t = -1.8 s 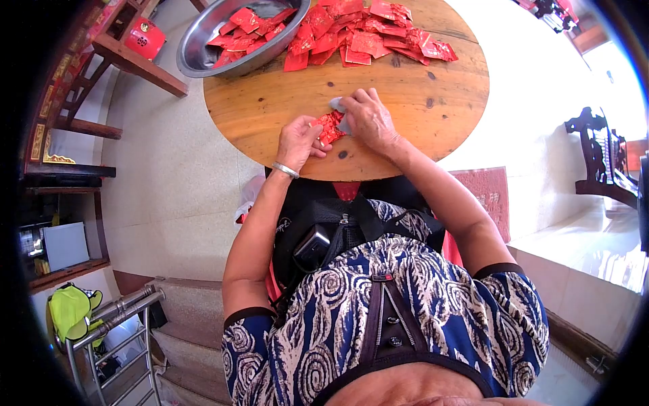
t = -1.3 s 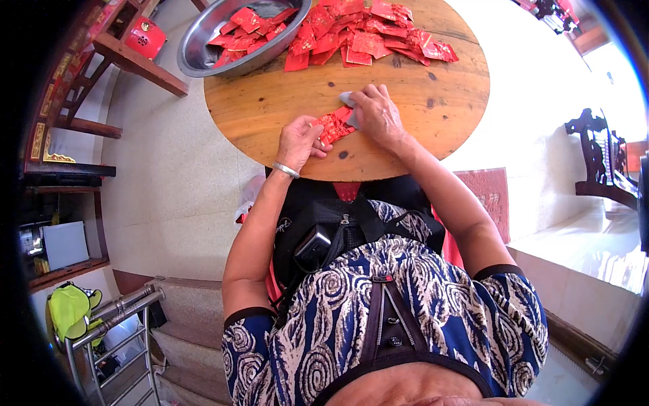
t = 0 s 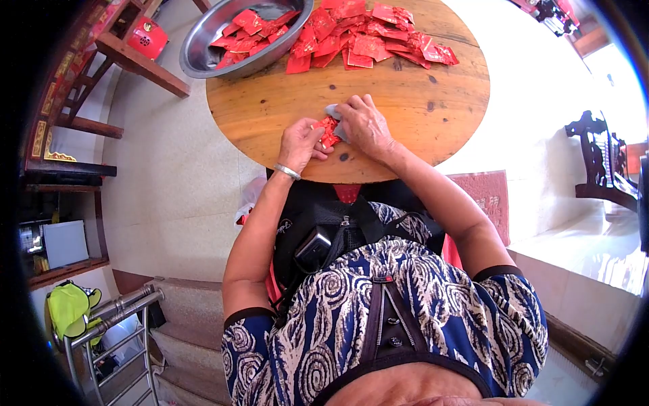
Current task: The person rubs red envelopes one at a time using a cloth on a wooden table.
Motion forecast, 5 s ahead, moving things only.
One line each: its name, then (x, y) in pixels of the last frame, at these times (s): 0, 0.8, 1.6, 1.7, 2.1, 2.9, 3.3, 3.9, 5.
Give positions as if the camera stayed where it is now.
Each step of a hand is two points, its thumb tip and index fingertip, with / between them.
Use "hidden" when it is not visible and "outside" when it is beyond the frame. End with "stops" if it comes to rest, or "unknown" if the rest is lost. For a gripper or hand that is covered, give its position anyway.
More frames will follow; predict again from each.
small grey cloth: (337, 120) (354, 110) (363, 105) (364, 105) (389, 85) (345, 125) (361, 113) (340, 123) (365, 113)
red envelope with gold swirl: (331, 131) (337, 127) (340, 123) (340, 122) (349, 119) (339, 136) (346, 132) (338, 136) (348, 132)
left hand: (323, 126)/(323, 127) (323, 126)/(323, 127) (325, 128)/(324, 124) (326, 129)/(325, 124) (324, 130)/(326, 125) (334, 143)/(337, 142) stops
right hand: (345, 121)/(338, 113) (361, 108)/(354, 100) (371, 103)/(364, 94) (372, 103)/(365, 93) (394, 85)/(392, 74) (353, 121)/(342, 112) (369, 109)/(360, 101) (353, 117)/(341, 107) (375, 108)/(366, 100)

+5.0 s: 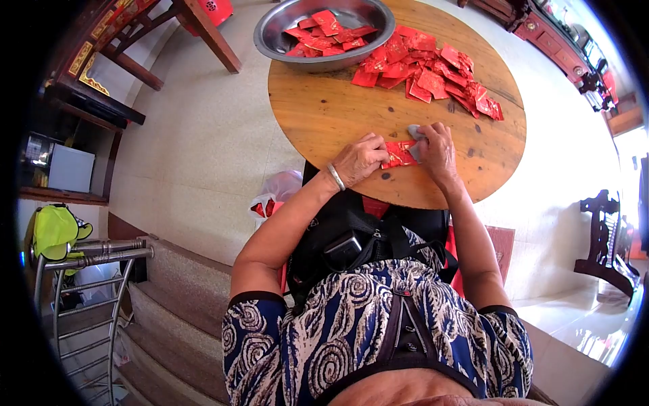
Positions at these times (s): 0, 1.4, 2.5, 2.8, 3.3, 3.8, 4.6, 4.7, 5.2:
small grey cloth: (416, 142) (407, 145) (415, 146) (414, 145) (396, 152) (409, 147) (397, 150) (401, 149) (412, 145)
red envelope with gold swirl: (399, 154) (395, 155) (396, 154) (394, 154) (383, 153) (391, 152) (384, 154) (386, 152) (391, 149)
left hand: (381, 162)/(384, 162) (380, 160)/(384, 159) (386, 150)/(380, 140) (387, 154)/(383, 143) (384, 152)/(382, 143) (384, 154)/(381, 143) (385, 153)/(381, 143) (384, 153)/(381, 143) (378, 146)/(376, 137)
right hand: (426, 140)/(420, 130) (418, 143)/(413, 135) (423, 142)/(419, 133) (421, 142)/(417, 132) (401, 149)/(395, 139) (416, 143)/(411, 134) (403, 146)/(397, 137) (406, 146)/(400, 136) (417, 143)/(412, 132)

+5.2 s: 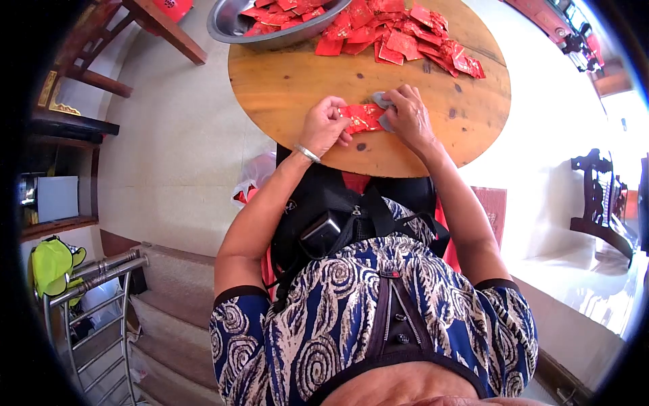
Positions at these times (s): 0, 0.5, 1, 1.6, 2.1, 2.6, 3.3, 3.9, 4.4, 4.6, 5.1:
small grey cloth: (384, 111) (389, 119) (389, 119) (389, 119) (389, 119) (389, 119) (388, 114) (392, 99) (359, 118) (366, 112) (396, 99)
red envelope with gold swirl: (363, 118) (355, 96) (348, 44) hidden hidden hidden hidden hidden hidden hidden hidden
red envelope with gold label: (403, 44) (403, 44) (403, 44) (403, 44) (402, 43) (404, 49) (349, 90) (360, 109) (353, 124) (358, 122) (367, 114)
left hand: (348, 117)/(346, 107) (326, 100)/(325, 89) (315, 87)/(325, 86) (340, 102)/(339, 104) (341, 106)/(340, 105) (342, 105)/(341, 104) (337, 103)/(338, 93) (343, 113)/(342, 106) (352, 119)/(351, 114) stops
right hand: (391, 108)/(385, 97) (389, 101)/(389, 81) (374, 36)/(370, 37) (414, 38)/(420, 38) (405, 52)/(413, 56) (399, 66)/(405, 63) (390, 109)/(391, 92) (398, 97)/(395, 81) (367, 113)/(358, 101) (374, 110)/(365, 99) (401, 96)/(397, 88)

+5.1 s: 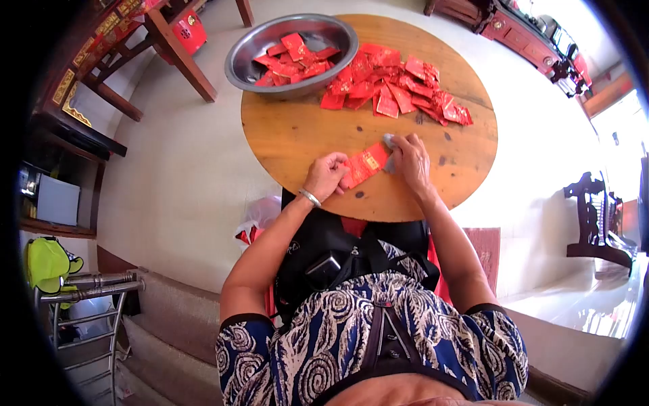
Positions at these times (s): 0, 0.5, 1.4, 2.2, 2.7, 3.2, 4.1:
small grey cloth: (390, 151) (358, 166) (357, 165) (382, 152) (363, 158) (360, 159) (383, 155)
red envelope with gold label: (365, 164) (351, 174) (350, 176) (361, 171) (351, 174) (352, 172) (362, 167)
right hand: (395, 148)/(392, 140) (357, 174)/(357, 150) (360, 174)/(356, 163) (384, 160)/(382, 153) (366, 168)/(363, 156) (364, 170)/(363, 160) (389, 157)/(386, 147)

